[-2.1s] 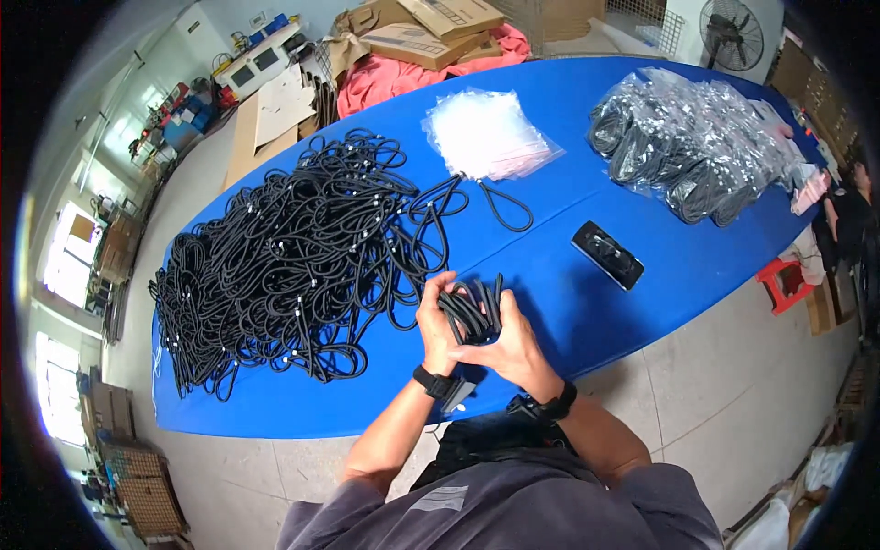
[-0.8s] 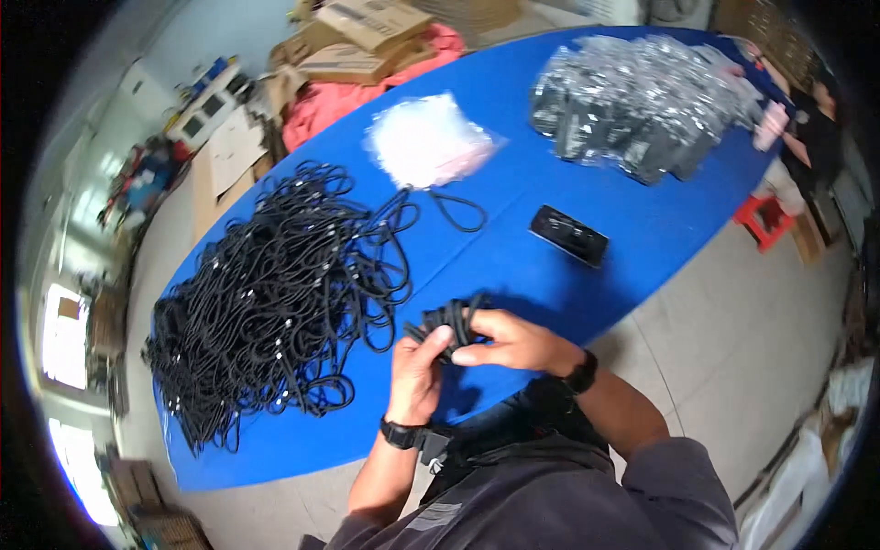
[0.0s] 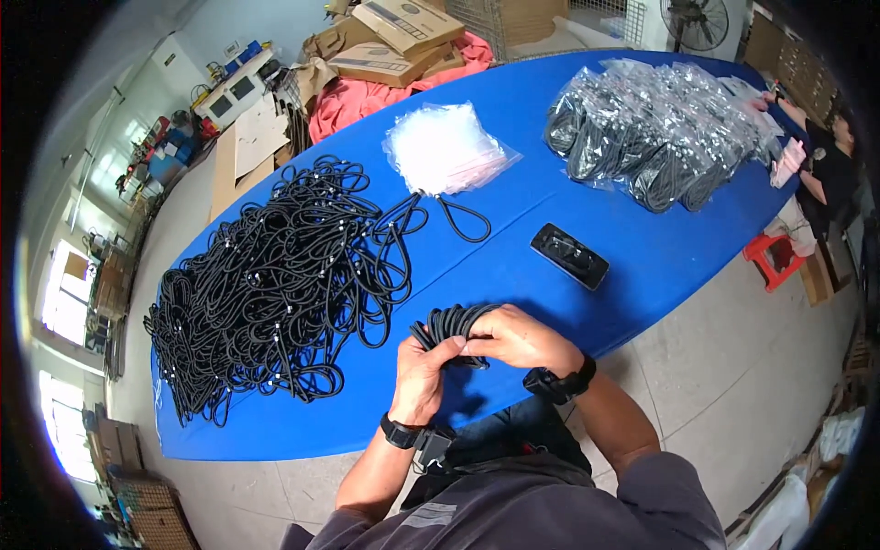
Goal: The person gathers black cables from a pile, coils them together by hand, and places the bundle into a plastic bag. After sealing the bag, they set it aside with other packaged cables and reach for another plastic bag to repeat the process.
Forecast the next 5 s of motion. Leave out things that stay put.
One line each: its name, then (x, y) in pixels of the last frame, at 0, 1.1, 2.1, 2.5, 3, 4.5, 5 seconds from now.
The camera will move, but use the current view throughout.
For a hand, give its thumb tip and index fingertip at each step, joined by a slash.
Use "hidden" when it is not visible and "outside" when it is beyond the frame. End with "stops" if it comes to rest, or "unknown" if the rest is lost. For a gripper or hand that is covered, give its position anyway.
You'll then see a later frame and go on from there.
bundle of black cable loops: (454, 331) (369, 347) (386, 347) (404, 339) (413, 337) (400, 342) (411, 346)
left hand: (460, 339)/(459, 326) (373, 344)/(373, 339) (392, 352)/(393, 341) (416, 347)/(416, 336) (418, 349)/(418, 336) (399, 360)/(411, 336) (402, 367)/(414, 346)
right hand: (468, 347)/(467, 339) (452, 342)/(464, 341) (440, 339)/(445, 329) (434, 338)/(434, 334) (427, 344)/(423, 337) (430, 357)/(432, 337) (426, 366)/(422, 338)

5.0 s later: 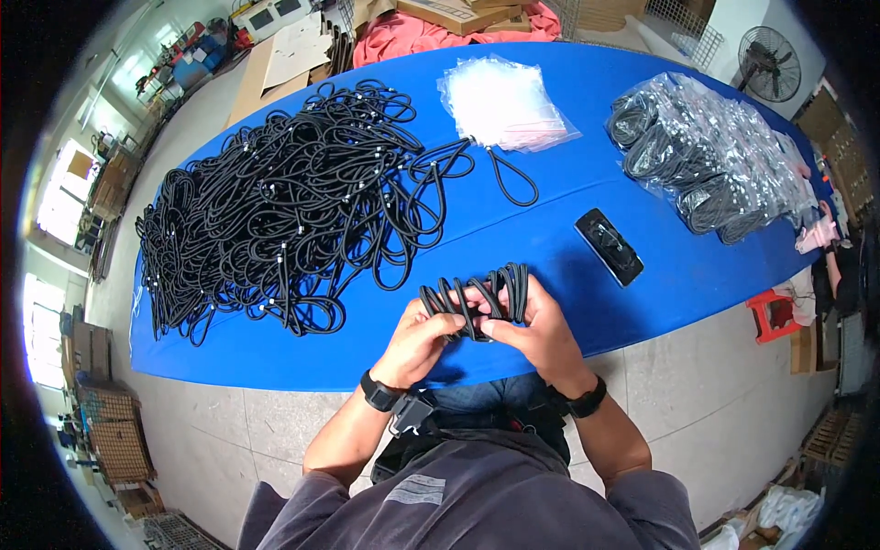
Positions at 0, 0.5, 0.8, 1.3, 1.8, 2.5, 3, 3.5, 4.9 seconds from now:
bundle of black cable loops: (476, 298) (479, 300) (471, 307) (448, 301) (480, 298) (471, 299) (469, 299) (478, 305) (486, 305)
left hand: (460, 322)/(478, 299) (456, 319)/(474, 296) (443, 317)/(462, 294) (439, 305)/(456, 283) (480, 314)/(485, 298) (482, 313)/(483, 302) (472, 321)/(477, 292) (472, 320)/(483, 300) (453, 328)/(442, 297)
right hand: (489, 326)/(491, 292) (529, 300)/(521, 271) (551, 276)/(554, 259) (535, 296)/(540, 275) (496, 324)/(495, 299) (497, 315)/(494, 302) (509, 309)/(512, 300) (485, 332)/(495, 306) (489, 321)/(496, 286)

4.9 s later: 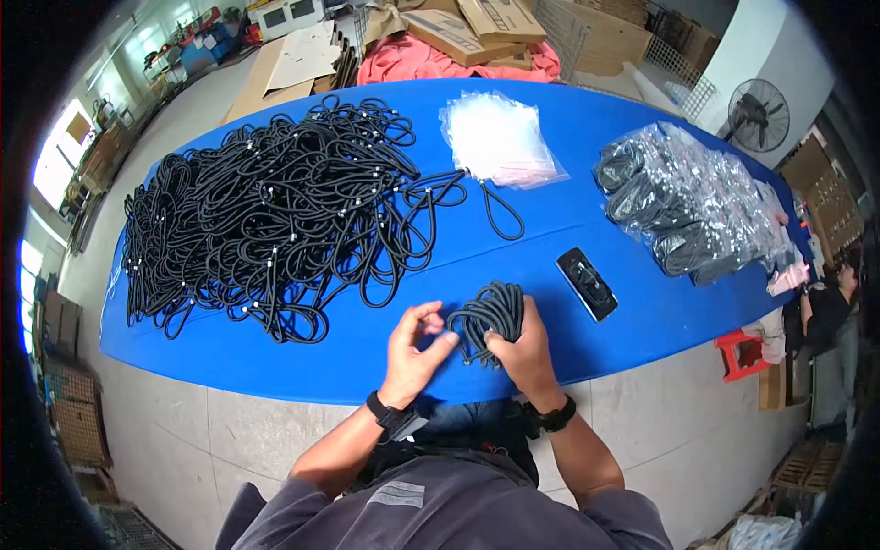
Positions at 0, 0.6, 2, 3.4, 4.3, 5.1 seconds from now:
bundle of black cable loops: (490, 320) (434, 293) (368, 277) (369, 280) (402, 280) (412, 274)
black cable loop with metal clip: (502, 212) (502, 212) (468, 209) (424, 163) (480, 254) hidden
left hand: (456, 339)/(446, 311) (431, 303)/(433, 272) (358, 276)/(361, 267) (358, 282)/(363, 268) (396, 283)/(402, 269) (419, 268)/(426, 256)
right hand: (491, 335)/(500, 304) (428, 307)/(441, 276) (434, 228)/(436, 219) (370, 172)/(367, 155) (432, 244)/(434, 224) (433, 258)/(422, 239)

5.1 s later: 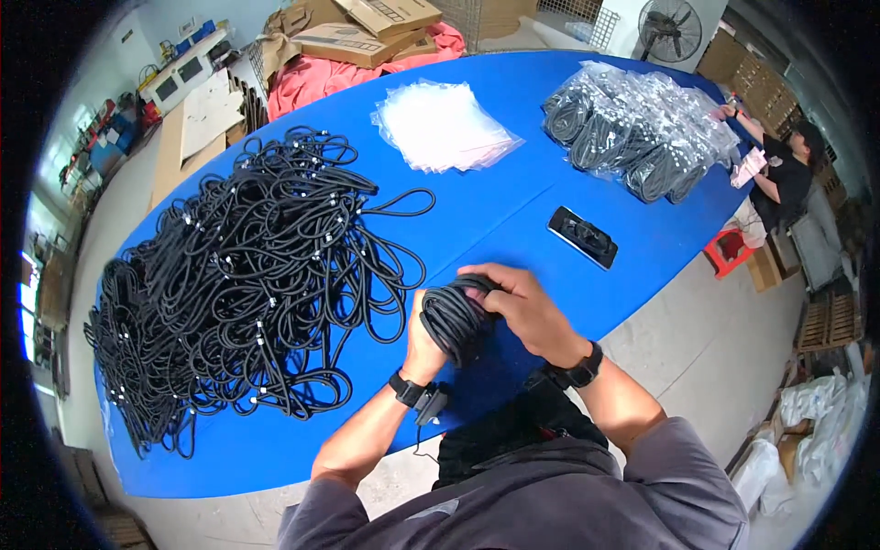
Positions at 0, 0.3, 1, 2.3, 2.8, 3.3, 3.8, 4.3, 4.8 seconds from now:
bundle of black cable loops: (458, 318) (505, 317) (523, 343) (396, 374) (397, 380) (420, 352) (434, 347) (428, 351) (429, 354)
small bunch of black cable loops: hidden hidden hidden (253, 261) (273, 212) (450, 254) (462, 241) (486, 216) (419, 275)
left hand: (458, 306)/(458, 290) (504, 310)/(494, 290) (531, 357)/(512, 335) (395, 371)/(389, 366) (394, 379)/(391, 376) (425, 348)/(423, 342) (440, 342)/(440, 334) (433, 348)/(435, 339) (432, 355)/(432, 341)
right hand: (484, 293)/(460, 275) (534, 292)/(516, 246) (525, 364)/(531, 330) (259, 276)/(244, 256) (262, 197)/(266, 180) (484, 242)/(488, 227) (506, 242)/(506, 233) (518, 207)/(519, 209) (439, 280)/(447, 285)

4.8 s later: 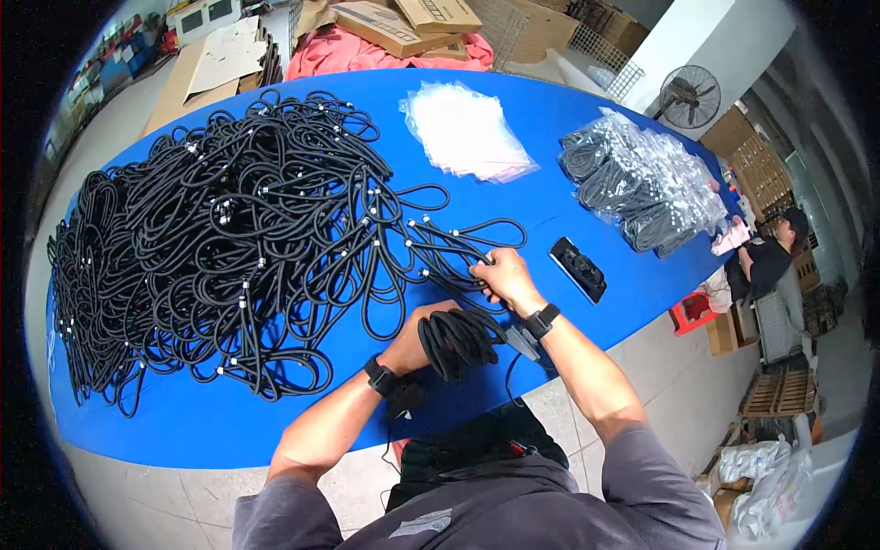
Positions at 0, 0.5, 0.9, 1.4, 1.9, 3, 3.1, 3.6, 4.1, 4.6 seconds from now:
bundle of black cable loops: (461, 341) (466, 340) (540, 352) (568, 362) (596, 374) (605, 349) (602, 350) (566, 344) (586, 333) (577, 333)
small bunch of black cable loops: (451, 258) (519, 240) (616, 296) (599, 313) (648, 305) hidden hidden hidden hidden hidden
left hand: (465, 342)/(466, 328) (474, 337)/(476, 324) (558, 337)/(555, 325) (582, 353)/(566, 341) (597, 345)/(600, 341) (590, 341)/(579, 333) (585, 341)/(574, 331) (582, 337)/(561, 313) (585, 345)/(566, 323) (589, 343)/(564, 321)
right hand: (471, 268)/(477, 274) (551, 229)/(557, 224) (623, 282)/(624, 268) (600, 327)/(593, 302) (642, 317)/(646, 283) (646, 315)/(629, 303) (647, 314)/(629, 303) (641, 365)/(648, 303) (598, 355)/(608, 305) (588, 337)/(590, 316)

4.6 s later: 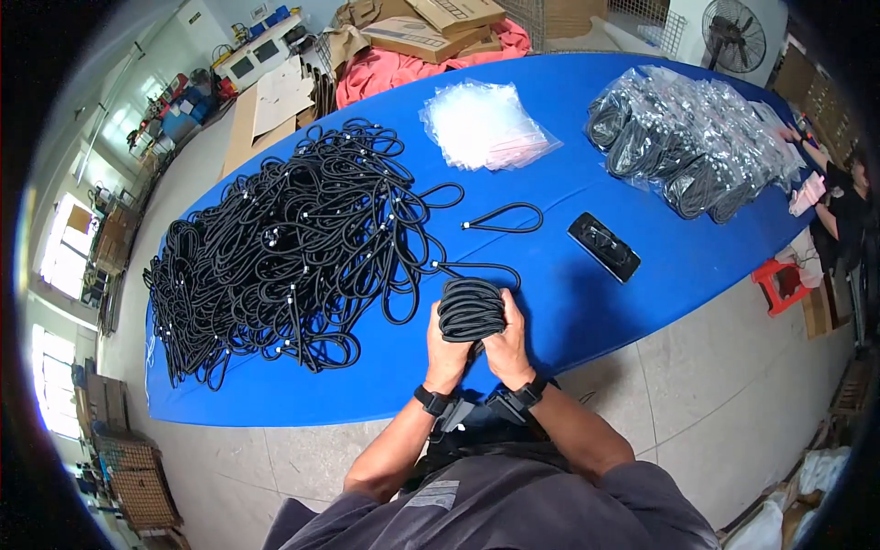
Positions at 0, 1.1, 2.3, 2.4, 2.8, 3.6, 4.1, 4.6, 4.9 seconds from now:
bundle of black cable loops: (470, 311) (482, 326) (570, 289) (603, 249) (544, 224) (591, 181) (594, 169) (595, 180) (604, 209)
black cable loop with metal clip: (480, 274) (480, 274) (480, 274) (505, 278) (418, 211) hidden hidden hidden hidden
clear plastic zip bag: hidden hidden hidden hidden hidden hidden (551, 97) (550, 89) (532, 105)
left hand: (485, 322)/(466, 300) (512, 349)/(493, 308) (517, 295)/(508, 263) (524, 309)/(518, 271) (435, 231)/(429, 217) (487, 177)/(480, 168) (557, 126)/(550, 117) (530, 86)/(521, 87) (508, 122)/(496, 130)
right hand: (475, 315)/(487, 295) (469, 340)/(481, 309) (582, 326)/(556, 294) (602, 284)/(575, 266) (556, 244)/(534, 241) (611, 202)/(584, 200) (617, 191)/(586, 186) (619, 205)/(586, 198) (622, 233)/(589, 225)

